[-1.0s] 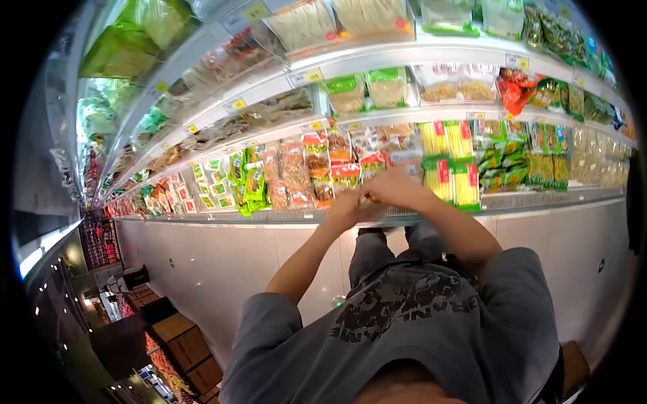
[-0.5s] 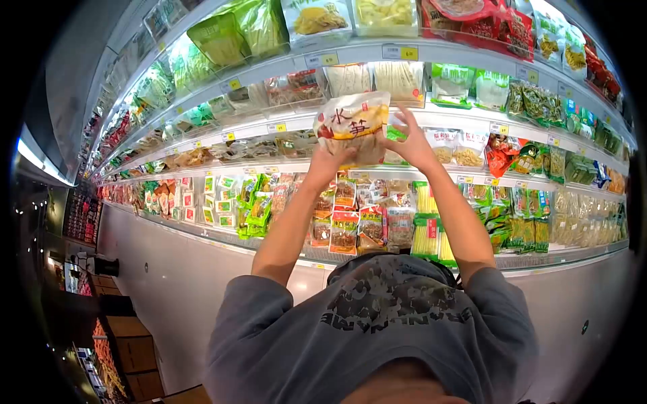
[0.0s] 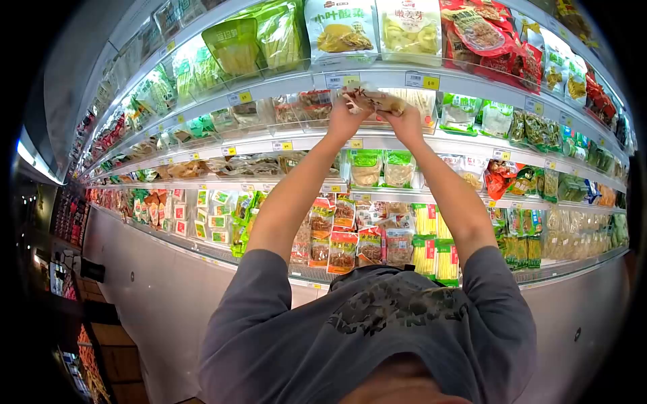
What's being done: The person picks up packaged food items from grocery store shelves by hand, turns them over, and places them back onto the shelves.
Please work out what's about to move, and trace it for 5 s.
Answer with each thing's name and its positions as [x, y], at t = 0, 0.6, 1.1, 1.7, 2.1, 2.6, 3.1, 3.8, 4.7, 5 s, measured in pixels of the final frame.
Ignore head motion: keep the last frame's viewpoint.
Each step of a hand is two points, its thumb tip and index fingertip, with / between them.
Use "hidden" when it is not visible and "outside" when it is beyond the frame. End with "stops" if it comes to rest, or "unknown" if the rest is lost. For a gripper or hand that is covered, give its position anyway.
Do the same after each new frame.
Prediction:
white bamboo shoot packet: [374, 102] [365, 106] [366, 107] [368, 107] [358, 106] [356, 104] [356, 103] hidden [365, 106] [365, 106]
left hand: [374, 111]/[359, 97] [352, 108]/[342, 97] [357, 110]/[348, 87] [365, 113]/[363, 94] [362, 140]/[356, 120] [353, 135]/[350, 119] [353, 134]/[351, 121] [356, 137]/[351, 121] [355, 216]/[354, 197] [348, 267]/[348, 250]
right hand: [380, 113]/[384, 99] [370, 113]/[380, 104] [364, 101]/[373, 109] [370, 114]/[376, 97] [363, 119]/[353, 99] [362, 114]/[352, 91] [361, 119]/[350, 99] [366, 116]/[362, 93] [400, 239]/[405, 233] [393, 253]/[412, 243]

